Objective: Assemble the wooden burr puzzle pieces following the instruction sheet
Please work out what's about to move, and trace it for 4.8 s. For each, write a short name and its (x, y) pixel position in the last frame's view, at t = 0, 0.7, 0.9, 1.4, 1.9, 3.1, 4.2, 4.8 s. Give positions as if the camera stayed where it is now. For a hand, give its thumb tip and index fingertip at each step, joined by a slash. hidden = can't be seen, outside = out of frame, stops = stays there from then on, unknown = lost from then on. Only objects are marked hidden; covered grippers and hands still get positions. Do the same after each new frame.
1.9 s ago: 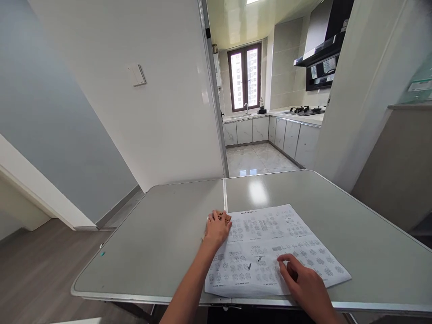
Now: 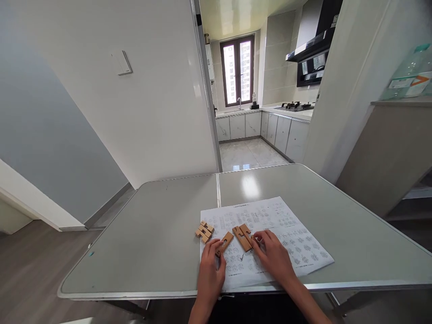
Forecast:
dark wooden slat with closed slot: (225, 243) (226, 246) (226, 247) (227, 248) (219, 236) (233, 243) (226, 241) (216, 237)
dark notched wooden slat: (242, 238) (242, 238) (241, 240) (241, 241) (233, 241) (231, 241) (229, 246) (259, 232)
left hand: (221, 254)/(225, 243) (224, 252)/(224, 246) (224, 252)/(223, 246) (226, 252)/(225, 254) (217, 240)/(220, 237) (231, 255)/(234, 237) (223, 251)/(220, 238) (215, 243)/(218, 239)
right hand: (254, 239)/(254, 239) (251, 240)/(254, 241) (251, 241)/(255, 245) (252, 240)/(256, 245) (241, 245)/(243, 253) (236, 249)/(241, 260) (231, 255)/(237, 267) (265, 237)/(268, 246)

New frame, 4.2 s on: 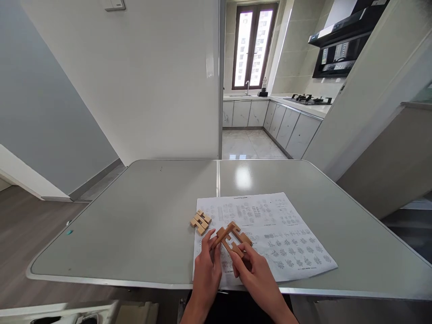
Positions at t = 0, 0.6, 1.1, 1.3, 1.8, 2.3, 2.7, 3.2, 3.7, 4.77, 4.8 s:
dark wooden slat with closed slot: (223, 235) (213, 230) (216, 231) (216, 232) (217, 232) (215, 231) (215, 231) (222, 235) (233, 242) (222, 235) (222, 235)
dark notched wooden slat: (230, 244) (263, 230) stops
dark notched wooden slat: (242, 237) (242, 237) (242, 237) (242, 237) (237, 236) (237, 232) (229, 242) (235, 244) (233, 239) (223, 236) (224, 236)
left hand: (219, 245)/(216, 231) (211, 236)/(214, 231) (214, 237)/(215, 233) (214, 238)/(216, 233) (215, 238)/(216, 233) (213, 238)/(214, 232) (213, 238)/(214, 232) (221, 245)/(221, 243) (230, 254)/(232, 250) (218, 245)/(221, 235) (218, 245)/(221, 235)
right hand: (230, 252)/(234, 264) (266, 234)/(267, 242) (264, 234)/(266, 238) (263, 234)/(265, 233) (240, 242)/(244, 241) (244, 236)/(243, 245) (236, 244)/(235, 259) (241, 244)/(241, 261) (236, 244)/(237, 261) (263, 233)/(262, 228) (265, 233)/(264, 227)

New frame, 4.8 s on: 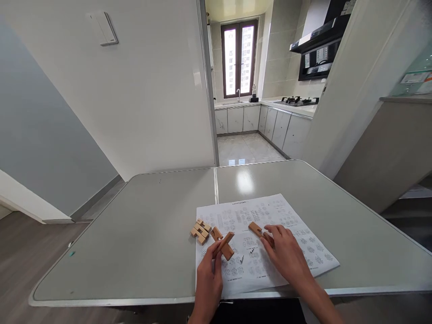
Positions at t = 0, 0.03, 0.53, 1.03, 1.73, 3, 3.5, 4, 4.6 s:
dark wooden slat with closed slot: (223, 243) (223, 243) (224, 245) (230, 248) (231, 250) (237, 259) (235, 262) (240, 240) (277, 204)
dark notched wooden slat: (260, 233) (260, 233) (254, 231) (244, 246) (244, 248) (236, 264) (235, 266) (238, 245) (275, 207)
dark notched wooden slat: (223, 244) (223, 243) (223, 244) (225, 246) (227, 248) (233, 253) (233, 255) (238, 235) (275, 203)
left hand: (220, 254)/(222, 243) (220, 254)/(222, 243) (220, 254)/(223, 244) (222, 259)/(228, 248) (223, 260)/(230, 250) (237, 269)/(227, 239) (236, 269)/(227, 244) (238, 270)/(219, 234) (232, 262)/(230, 245)
right hand: (264, 237)/(263, 232) (266, 238)/(264, 231) (259, 233)/(264, 247) (246, 250)/(244, 254) (250, 252)/(247, 253) (238, 264)/(236, 278) (241, 270)/(236, 282) (239, 244)/(237, 258) (271, 205)/(271, 212)

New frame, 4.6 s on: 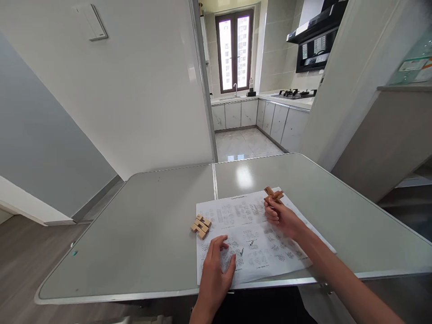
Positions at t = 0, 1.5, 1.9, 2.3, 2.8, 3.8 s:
light notched wooden block: (198, 230) (198, 230) (198, 230) (197, 231) (203, 236) (225, 246)
light notched wooden block: (200, 226) (200, 226) (200, 226) (200, 226) (207, 232) (231, 247)
light notched wooden block: (204, 221) (204, 221) (204, 221) (203, 221) (225, 228) (244, 236)
left hand: (231, 255)/(229, 239) (231, 256)/(233, 247) (213, 242)/(208, 229) (206, 232)/(195, 218) (211, 238)/(198, 221) (231, 257)/(224, 231)
right hand: (268, 198)/(268, 206) (216, 207)/(222, 212) (211, 220)/(210, 216) (209, 227)/(203, 222) (230, 237)/(225, 234) (248, 249)/(242, 240)

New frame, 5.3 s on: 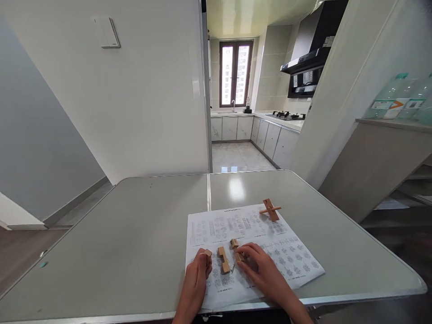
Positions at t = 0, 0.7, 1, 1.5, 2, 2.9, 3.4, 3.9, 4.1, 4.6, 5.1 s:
light notched wooden block: (207, 255) (207, 252) (207, 250) (210, 247) stops
light notched wooden block: (237, 250) (229, 256) (222, 252) (225, 251) stops
left hand: (205, 250)/(208, 269) (212, 254)/(213, 250) (211, 255)/(212, 244) (213, 255)/(217, 262) (215, 257)/(219, 268) stops
right hand: (240, 261)/(236, 256) (235, 266)/(230, 258) (227, 263)/(222, 257) (229, 261)/(225, 254) (229, 261)/(225, 256) (228, 260)/(224, 254) stops

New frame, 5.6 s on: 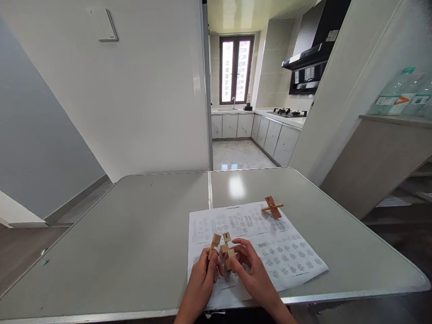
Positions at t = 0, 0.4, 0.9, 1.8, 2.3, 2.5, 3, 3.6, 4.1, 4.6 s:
light notched wooden block: (214, 245) (213, 245) (215, 244) (224, 258) (223, 258) (223, 259) (223, 258) (210, 249) (211, 248) (217, 257)
light notched wooden block: (229, 247) (226, 248) (224, 250) (226, 252) (226, 264) (226, 264) (226, 264) (214, 255) (214, 255) (219, 263)
left hand: (217, 254)/(220, 262) (216, 254)/(221, 254) (215, 253)/(219, 249) (230, 266)/(230, 267) (233, 273)/(225, 245) (234, 276)/(227, 247) (236, 280)/(226, 249) (222, 259)/(209, 241) (222, 260)/(208, 240) (230, 278)/(214, 248)
right hand: (232, 256)/(231, 244) (229, 260)/(225, 250) (230, 258)/(226, 253) (236, 253)/(226, 249) (233, 256)/(225, 249) (234, 256)/(225, 249) (234, 254)/(227, 252) (236, 257)/(234, 256) (230, 267)/(228, 262) (234, 258)/(228, 252)

